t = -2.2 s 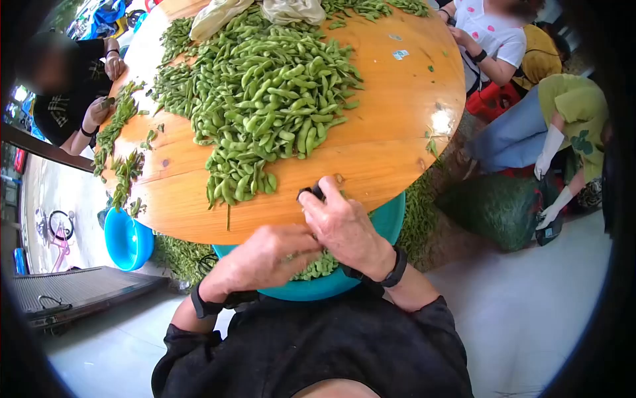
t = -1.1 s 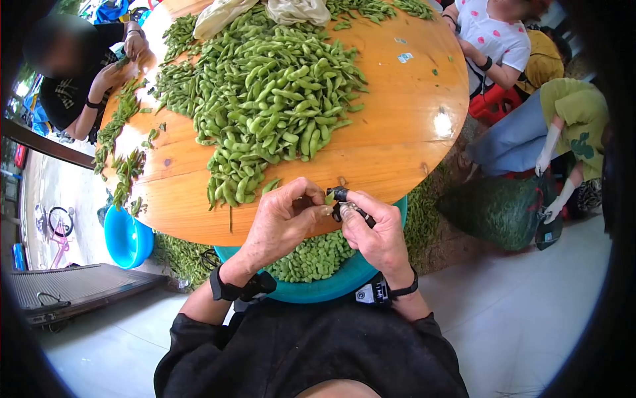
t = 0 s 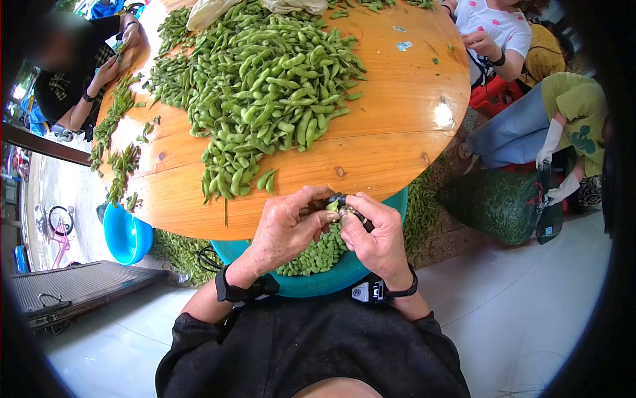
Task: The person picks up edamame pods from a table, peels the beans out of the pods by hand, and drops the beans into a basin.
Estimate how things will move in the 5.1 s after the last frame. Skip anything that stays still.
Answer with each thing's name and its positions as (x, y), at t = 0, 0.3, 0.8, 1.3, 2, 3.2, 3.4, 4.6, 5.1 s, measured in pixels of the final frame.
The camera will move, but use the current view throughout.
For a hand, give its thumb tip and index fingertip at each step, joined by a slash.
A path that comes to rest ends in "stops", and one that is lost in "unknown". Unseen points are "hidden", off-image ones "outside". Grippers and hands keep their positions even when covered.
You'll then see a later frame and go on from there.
green edamame pod: (333, 206) (326, 205) (453, 173) hidden hidden hidden hidden hidden hidden
green edamame pod: (264, 180) (264, 180) (266, 180) (268, 191) (319, 188) (322, 199) (324, 198) hidden hidden
left hand: (330, 213)/(331, 197) (327, 209)/(334, 190) (280, 199)/(275, 188) (264, 199)/(261, 184) (309, 190)/(307, 184) (318, 208)/(317, 185) (315, 204)/(321, 182) (325, 219)/(323, 220) (329, 213)/(323, 213)
right hand: (340, 216)/(336, 207) (339, 215)/(339, 200) (465, 186)/(471, 175) (358, 201)/(354, 186) (322, 203)/(310, 194) (334, 209)/(330, 195) (332, 208)/(332, 193) (344, 225)/(334, 209) (344, 220)/(334, 203)

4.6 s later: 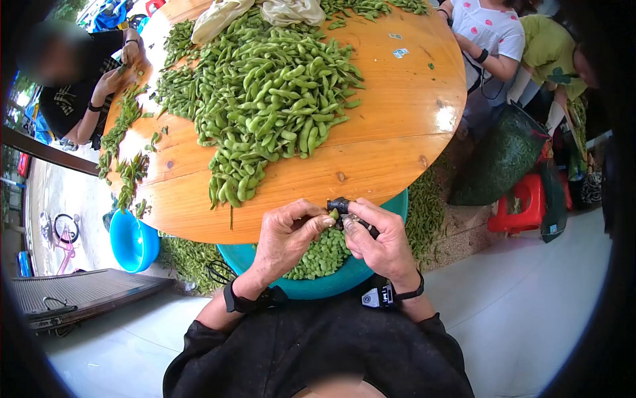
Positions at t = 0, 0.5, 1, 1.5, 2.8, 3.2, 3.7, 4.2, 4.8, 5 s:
green edamame pod: (333, 214) (334, 212) (331, 221) (320, 238) hidden hidden hidden hidden hidden hidden
green edamame pod: hidden hidden hidden hidden (323, 211) (331, 213) (342, 194) (335, 201) (330, 196) (333, 201)
left hand: (328, 221)/(326, 222) (331, 216)/(325, 216) (323, 221)/(319, 229) (316, 247)/(316, 240) (315, 215)/(311, 213) (320, 214)/(320, 221) (333, 198)/(329, 193) (325, 198)/(324, 209) (319, 202)/(312, 200) (321, 205)/(310, 201)
right hand: (345, 225)/(335, 211) (345, 221)/(336, 206) (341, 225)/(335, 211) (325, 246)/(321, 224) (334, 221)/(325, 207) (343, 218)/(333, 202) (352, 202)/(343, 188) (346, 206)/(335, 194) (335, 213)/(322, 199) (335, 213)/(324, 201)

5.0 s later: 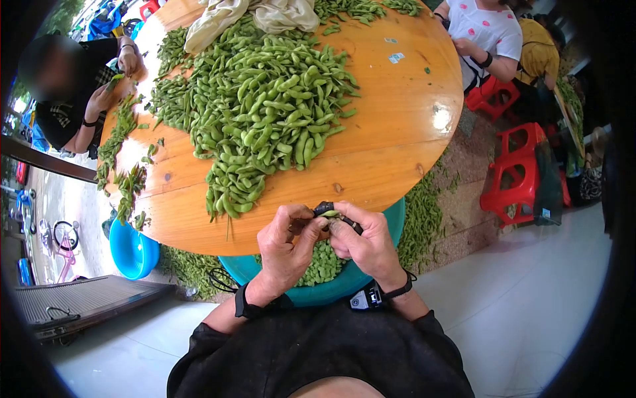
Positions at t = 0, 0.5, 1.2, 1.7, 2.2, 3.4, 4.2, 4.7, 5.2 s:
green edamame pod: (330, 214) (328, 215) (336, 231) (326, 228) (315, 227) (326, 228) (326, 229) hidden hidden
left hand: (317, 218)/(307, 215) (314, 215)/(318, 217) (334, 241)/(331, 228) (325, 237)/(326, 232) (310, 223)/(310, 232) (325, 227)/(329, 230) (316, 232)/(328, 225) (251, 201)/(250, 191) (276, 210)/(271, 201)
right hand: (332, 226)/(320, 214) (343, 223)/(331, 209) (340, 218)/(335, 208) (328, 221)/(323, 203) (323, 218)/(318, 196) (335, 224)/(334, 191) (339, 219)/(333, 191) (462, 201)/(467, 191) (338, 224)/(328, 208)

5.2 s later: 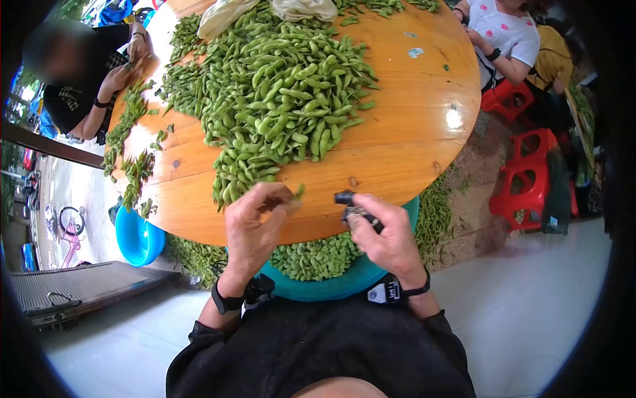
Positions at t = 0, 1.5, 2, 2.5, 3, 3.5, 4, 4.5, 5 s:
green edamame pod: (298, 193) (334, 211) (441, 196) hidden hidden hidden hidden hidden hidden
green edamame pod: hidden hidden hidden hidden (309, 203) (324, 204) (334, 215) (329, 217) (320, 204)
left hand: (289, 202)/(284, 192) (325, 217)/(330, 201) (322, 275)/(337, 249) (231, 197)/(219, 192) (307, 214)/(304, 202) (317, 215)/(312, 206) (328, 225)/(321, 208) (319, 226)/(326, 208) (318, 206)/(333, 195)
right hand: (352, 220)/(343, 202) (343, 225)/(341, 211) (445, 208)/(443, 196) (439, 204)/(440, 189) (337, 220)/(329, 200) (334, 215)/(324, 202) (342, 224)/(331, 215) (345, 230)/(340, 217) (336, 222)/(333, 205)

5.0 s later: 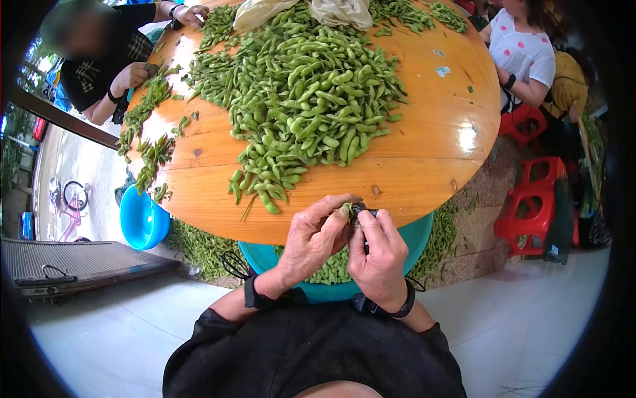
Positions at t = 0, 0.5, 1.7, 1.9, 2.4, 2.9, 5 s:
green edamame pod: (346, 209) (352, 206) (349, 221) (426, 228) hidden hidden hidden
green edamame pod: (268, 202) (268, 202) (268, 202) (268, 202) (256, 197) (345, 202) (357, 207)
left hand: (344, 211)/(359, 201) (346, 210)/(361, 192) (339, 217)/(356, 199) (351, 274)/(369, 259) (263, 204)/(252, 194) (333, 216)/(334, 206) (354, 213)/(366, 209)
right hand: (358, 228)/(359, 211) (365, 219)/(367, 203) (367, 230)/(368, 215) (440, 236)/(440, 220) (445, 226)/(447, 211) (368, 224)/(360, 206) (373, 222)/(376, 207)

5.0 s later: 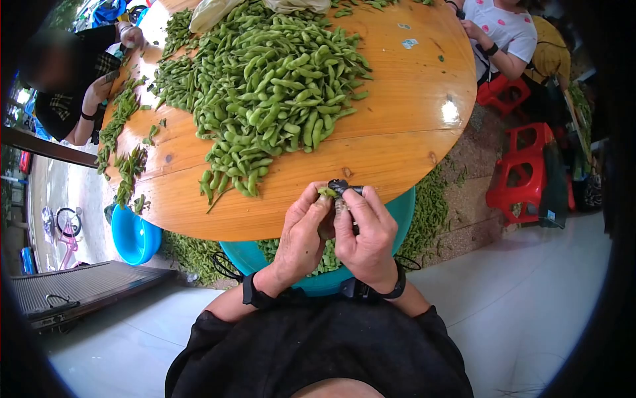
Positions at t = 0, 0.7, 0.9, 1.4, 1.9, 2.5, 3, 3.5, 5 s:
green edamame pod: (326, 192) (328, 207) (329, 213) (348, 210) (356, 213) hidden hidden hidden hidden
left hand: (324, 198)/(336, 192) (318, 208)/(337, 198) (315, 213)/(335, 196) (335, 213)/(343, 209) (336, 231)/(349, 222) (247, 193)/(242, 181) (313, 207)/(313, 210) (313, 209)/(314, 214) (309, 209)/(324, 197)
right hand: (344, 206)/(344, 189) (346, 215)/(343, 201) (349, 220)/(348, 205) (363, 216)/(364, 200) (363, 210)/(369, 194) (425, 192)/(429, 183) (332, 213)/(323, 195) (339, 210)/(327, 200) (329, 210)/(327, 196)

